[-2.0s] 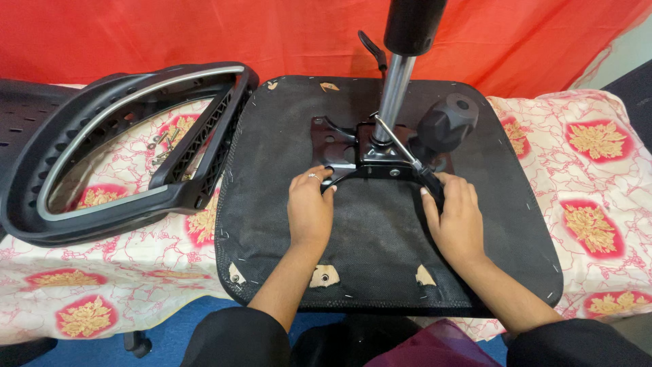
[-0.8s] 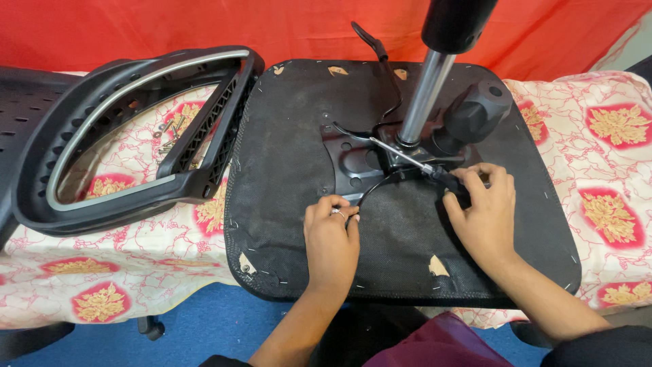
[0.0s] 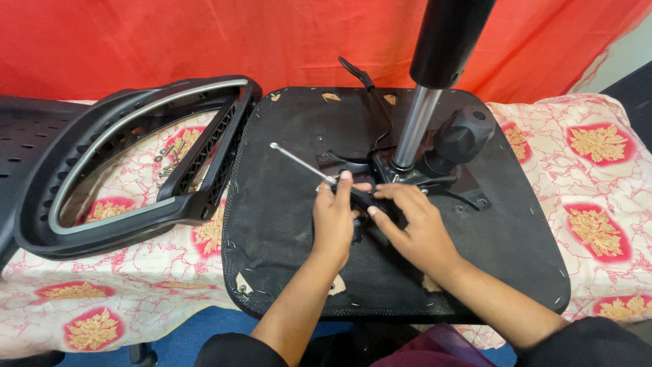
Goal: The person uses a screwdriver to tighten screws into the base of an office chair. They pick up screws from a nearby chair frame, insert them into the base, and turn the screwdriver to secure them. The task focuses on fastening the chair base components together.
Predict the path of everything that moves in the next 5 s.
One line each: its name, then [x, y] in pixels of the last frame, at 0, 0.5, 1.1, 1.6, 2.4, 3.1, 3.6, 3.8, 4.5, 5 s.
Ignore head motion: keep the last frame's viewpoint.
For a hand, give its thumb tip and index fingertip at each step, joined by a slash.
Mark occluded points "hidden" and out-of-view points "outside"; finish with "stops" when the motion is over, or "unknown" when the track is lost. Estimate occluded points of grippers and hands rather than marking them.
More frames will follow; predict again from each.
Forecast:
black chair tilt mechanism with gas lift column: [401, 171] [400, 169] [398, 164] [402, 182] [421, 188] [415, 178] [407, 176] [406, 162] [402, 158] [409, 151]
black-handled screwdriver: [341, 187] [298, 195] [303, 200] [285, 203] [290, 200] [343, 231] [362, 248] [374, 245] [380, 245] [400, 246]
left hand: [345, 175]/[353, 181] [302, 178]/[307, 187] [309, 188]/[314, 195] [283, 185]/[291, 189] [297, 186]/[296, 184] [359, 229]/[353, 218] [377, 247]/[370, 237] [391, 243]/[385, 233] [401, 245]/[394, 227] [419, 249]/[410, 237]
right hand: [374, 214]/[380, 195] [380, 119]/[418, 96] [390, 110]/[411, 97] [395, 133]/[411, 118] [421, 148]/[440, 143] [409, 133]/[425, 135] [400, 145]/[416, 137] [399, 131]/[413, 120] [400, 118]/[429, 110] [410, 121]/[425, 102]

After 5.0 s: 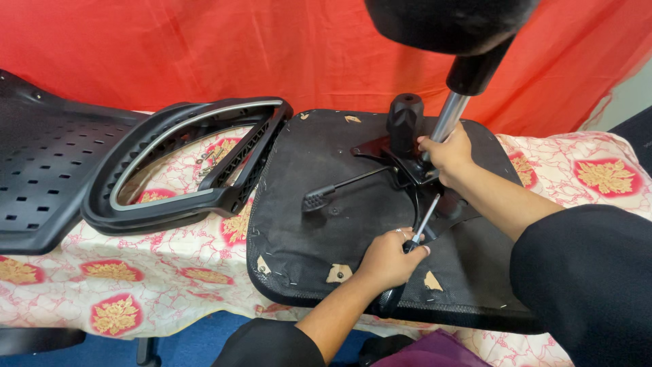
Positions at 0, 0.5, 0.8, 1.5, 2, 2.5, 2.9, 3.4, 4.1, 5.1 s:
black chair tilt mechanism with gas lift column: [420, 168] [432, 177] [432, 179] [425, 172] [412, 161] [408, 160] [408, 166] [396, 178] [397, 182] [404, 176]
black-handled screwdriver: [409, 248] [459, 268] [465, 275] [348, 295] [301, 257] [302, 205] [304, 204] [303, 205] [320, 206] [321, 203]
left hand: [426, 250]/[418, 241] [478, 277]/[475, 266] [481, 286]/[476, 272] [364, 304]/[368, 280] [309, 274]/[315, 253] [314, 205]/[303, 200] [316, 205]/[306, 200] [318, 204]/[307, 198] [337, 216]/[328, 197] [337, 214]/[329, 195]
right hand: [422, 142]/[436, 126] [432, 154]/[436, 144] [431, 145]/[448, 138] [430, 144]/[440, 145] [417, 135]/[422, 133] [410, 133]/[423, 124] [411, 138]/[421, 132] [400, 151]/[411, 143] [399, 156]/[409, 147] [454, 72]/[456, 56]

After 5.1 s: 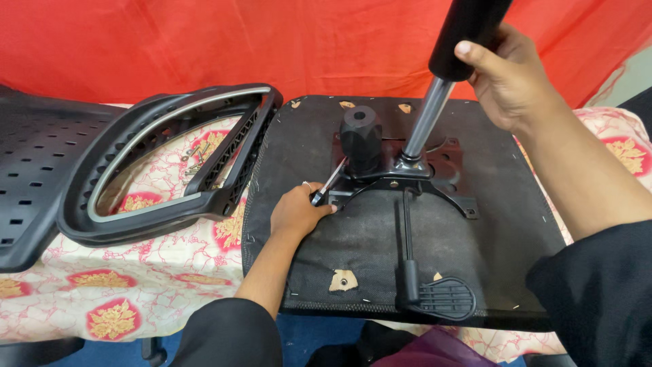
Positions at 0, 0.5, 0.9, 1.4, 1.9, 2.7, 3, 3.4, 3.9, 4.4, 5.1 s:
left hand: [334, 210]/[325, 189] [334, 210]/[323, 187] [333, 209]/[323, 188] [330, 208]/[322, 185] [329, 210]/[319, 189] [329, 209]/[320, 189] [329, 209]/[320, 190] [329, 211]/[320, 191] [327, 222]/[323, 200] [325, 223]/[327, 206] [326, 225]/[324, 201]
right hand: [461, 48]/[463, 28] [452, 44]/[457, 26] [443, 39]/[457, 28] [426, 35]/[473, 33] [415, 28]/[482, 14] [427, 48]/[471, 33] [426, 40]/[481, 32] [424, 78]/[480, 46] [398, 169]/[420, 144] [399, 161]/[406, 144] [401, 165]/[404, 149]

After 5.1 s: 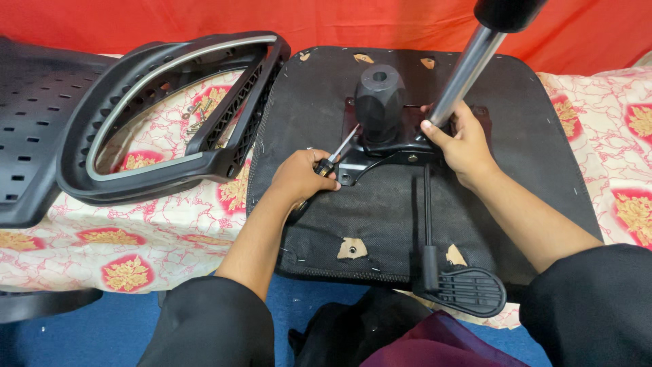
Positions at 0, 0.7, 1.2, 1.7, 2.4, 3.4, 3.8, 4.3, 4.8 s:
left hand: [337, 189]/[335, 164] [339, 190]/[335, 166] [339, 183]/[336, 163] [341, 187]/[338, 165] [340, 188]/[337, 169] [353, 187]/[337, 161] [351, 188]/[337, 166] [347, 190]/[337, 169] [345, 153]/[343, 149]
right hand: [423, 126]/[428, 108] [423, 127]/[426, 108] [495, 155]/[496, 148] [504, 197]/[510, 179] [503, 197]/[507, 179] [501, 199]/[512, 178] [500, 198]/[512, 179] [500, 197]/[509, 179] [451, 173]/[442, 163]

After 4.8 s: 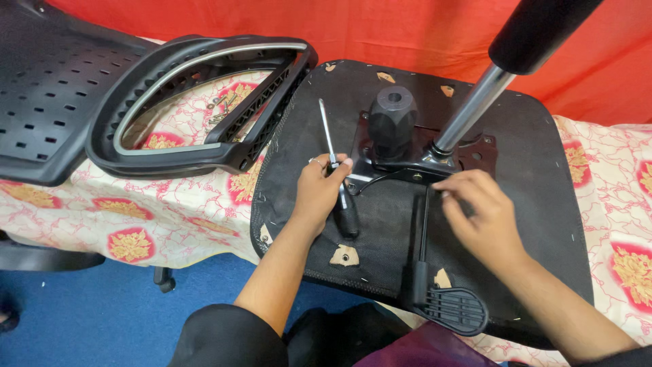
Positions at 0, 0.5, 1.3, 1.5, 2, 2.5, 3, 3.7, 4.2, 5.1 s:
black-handled screwdriver: [337, 175] [350, 175] [377, 151] [372, 151] [372, 162] [396, 163] [405, 170] [358, 161] [345, 166] [319, 168]
left hand: [351, 161]/[349, 157] [333, 154]/[349, 156] [187, 118]/[187, 119] [194, 131]/[197, 127] [197, 126]/[192, 125] [213, 93]/[212, 92] [295, 149]/[299, 143] [202, 122]/[195, 123] [218, 121]/[209, 119] [252, 120]/[256, 115]
right hand: [447, 197]/[440, 186] [373, 228]/[350, 185] [358, 143]/[366, 134] [346, 139]/[357, 130] [351, 156]/[363, 142] [388, 145]/[397, 145] [403, 150]/[409, 154] [349, 151]/[356, 141] [326, 173]/[339, 154] [292, 202]/[300, 171]

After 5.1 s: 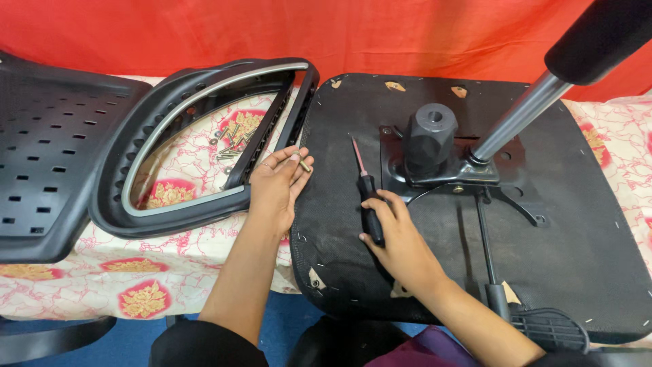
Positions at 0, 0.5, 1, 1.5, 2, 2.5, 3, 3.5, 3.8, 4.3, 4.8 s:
black-handled screwdriver: [368, 194] [370, 171] stops
silver bolt: [304, 165] [344, 183] [364, 191] [358, 181] [358, 178] [361, 172] [384, 167] [399, 186] [393, 201] [406, 200] [400, 205]
small metal washer: hidden hidden hidden hidden hidden [271, 118] [377, 157] [394, 186] [391, 200] [406, 202] [401, 207]
left hand: [297, 157]/[297, 150] [334, 174]/[335, 168] [358, 177]/[366, 171] [226, 130]/[235, 129] [241, 140]/[243, 136] [276, 124]/[270, 112] [375, 162]/[375, 146] [392, 189]/[396, 175] [392, 201]/[388, 190] [384, 207]/[376, 186] [393, 223]/[374, 185]
right hand: [361, 239]/[364, 205] [359, 204]/[367, 172] [366, 180]/[364, 168] [363, 178]/[361, 174] [361, 178]/[358, 173] [369, 169]/[365, 165] [391, 167]/[384, 160] [403, 183]/[397, 178] [399, 198]/[394, 195] [412, 203]/[411, 198] [407, 207]/[406, 204]

